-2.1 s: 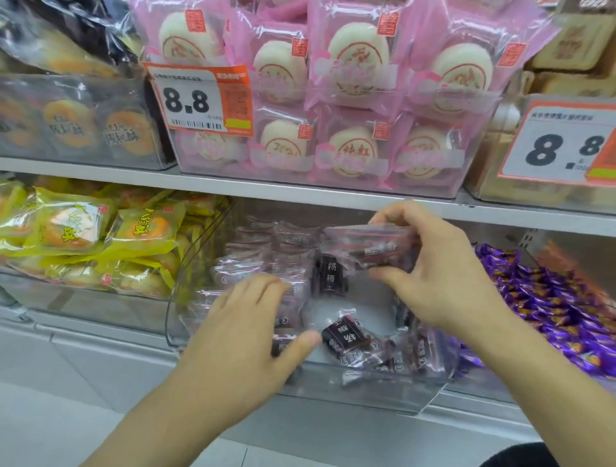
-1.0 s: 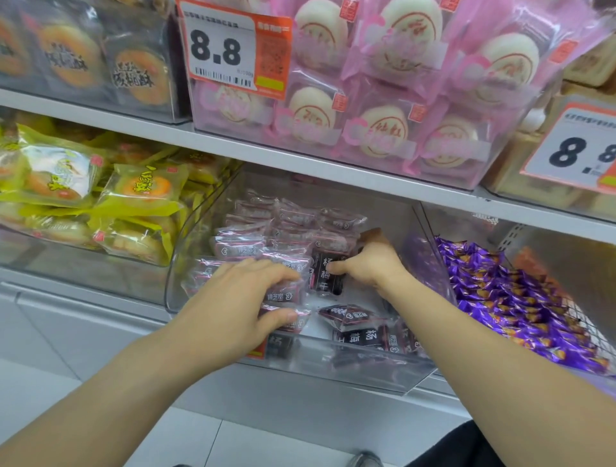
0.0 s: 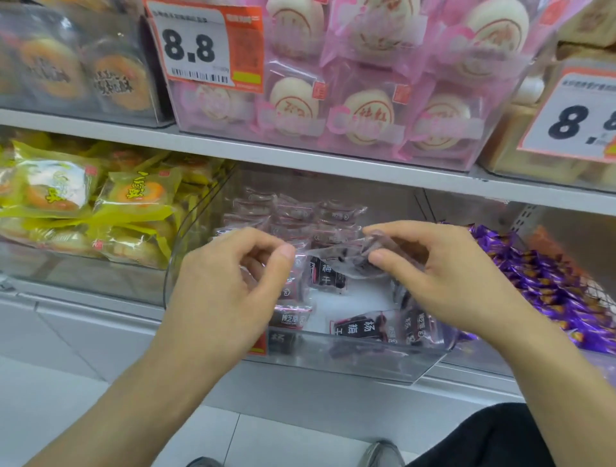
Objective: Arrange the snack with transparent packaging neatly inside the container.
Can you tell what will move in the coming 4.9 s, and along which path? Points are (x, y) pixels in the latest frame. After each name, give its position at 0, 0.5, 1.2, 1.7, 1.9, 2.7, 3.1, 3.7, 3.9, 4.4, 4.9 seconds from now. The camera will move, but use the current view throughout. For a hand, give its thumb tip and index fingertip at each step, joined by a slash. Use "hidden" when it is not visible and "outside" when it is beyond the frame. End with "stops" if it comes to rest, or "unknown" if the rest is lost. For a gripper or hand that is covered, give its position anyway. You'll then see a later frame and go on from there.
clear dried bayberry packet with black label: (354, 256) (269, 281) (287, 292) (275, 258) (285, 255) (371, 280) (387, 240) (333, 262) (334, 265) (339, 267) (335, 272)
clear dried bayberry packet with black label: (363, 328) (363, 328) (370, 273) (373, 247) (355, 248) (380, 269) (375, 262) (331, 279) (335, 283) (341, 282) (334, 289)
left hand: (293, 247)/(286, 260) (280, 255)/(296, 250) (294, 309)/(291, 257) (299, 280)/(283, 234) (312, 281)/(299, 231) (364, 277)/(350, 281) (373, 269)/(360, 257) (295, 304)/(305, 266) stops
right hand: (372, 250)/(362, 233) (356, 265)/(348, 249) (375, 276)/(380, 253) (394, 280)/(368, 247) (368, 265)/(352, 233) (384, 287)/(376, 236) (397, 276)/(373, 263) (333, 293)/(340, 240) (336, 297)/(348, 245) (342, 289)/(353, 241) (332, 284)/(365, 256)

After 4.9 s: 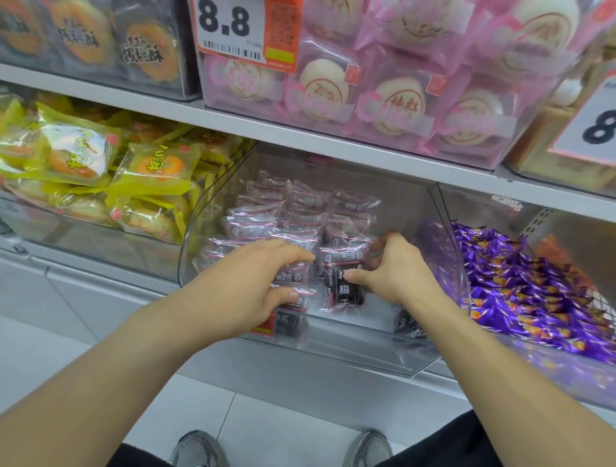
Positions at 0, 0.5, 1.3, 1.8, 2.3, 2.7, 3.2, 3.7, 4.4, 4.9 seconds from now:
clear dried bayberry packet with black label: (345, 277) (346, 307) (346, 307) (346, 307) (346, 307) (344, 299) (342, 292) (344, 273) (344, 261) (344, 253)
clear dried bayberry packet with black label: hidden (411, 289) (403, 261) (362, 244) (361, 236) (357, 244) (292, 235) (306, 234) (365, 238) (348, 281)
clear dried bayberry packet with black label: (409, 324) (409, 324) (409, 324) (415, 321) (440, 283) (352, 272) (282, 254) (294, 252) (353, 258) (343, 300)
left hand: (303, 287)/(319, 248) (319, 292)/(320, 252) (384, 278)/(363, 205) (343, 243)/(340, 235) (343, 240)/(345, 226) (378, 255)/(350, 247) (304, 231)/(287, 241) (314, 222)/(292, 235) (365, 249)/(351, 223) (305, 291)/(309, 284)
right hand: (341, 273)/(375, 249) (379, 268)/(384, 240) (426, 261)/(389, 223) (413, 314)/(417, 282) (462, 276)/(456, 231) (396, 224)/(398, 204) (344, 309)/(348, 262) (345, 277)/(354, 251) (371, 263)/(357, 212) (338, 317)/(351, 271)

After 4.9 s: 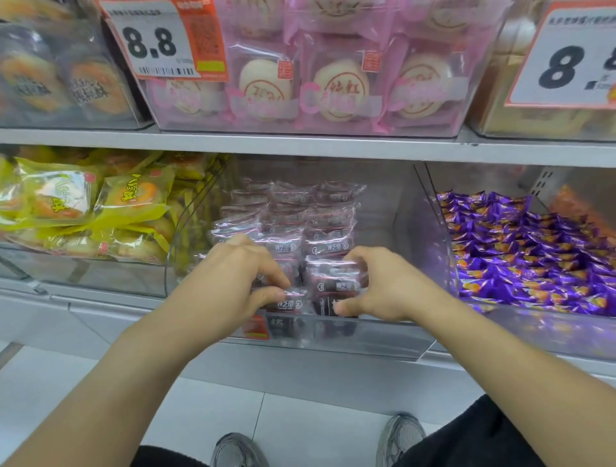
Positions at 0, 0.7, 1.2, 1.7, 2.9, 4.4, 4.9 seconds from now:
left hand: (289, 292)/(292, 284) (277, 290)/(285, 286) (298, 283)/(288, 243) (282, 302)/(293, 249) (261, 284)/(275, 249) (275, 251)/(267, 223) (284, 291)/(271, 285)
right hand: (329, 312)/(340, 263) (330, 310)/(357, 259) (312, 308)/(357, 239) (334, 316)/(345, 281) (330, 316)/(342, 280) (313, 212)/(333, 190) (303, 338)/(314, 309)

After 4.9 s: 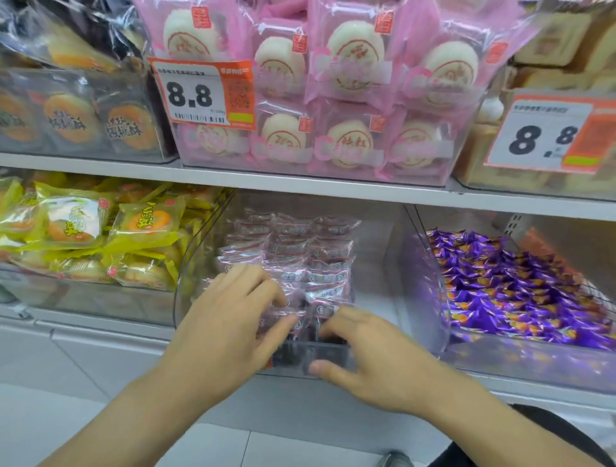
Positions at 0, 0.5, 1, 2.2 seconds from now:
clear plastic bin of bayberry packets: (313, 294) (317, 294) (315, 268) (314, 274)
clear bin of purple candies: (520, 299) (520, 299) (520, 299) (533, 303)
left hand: (294, 317)/(280, 311) (246, 366)/(250, 354) (248, 314)/(256, 307) (445, 346)/(443, 321)
right hand: (308, 364)/(317, 336) (333, 355)/(346, 357) (329, 311)/(336, 313) (571, 355)/(549, 344)

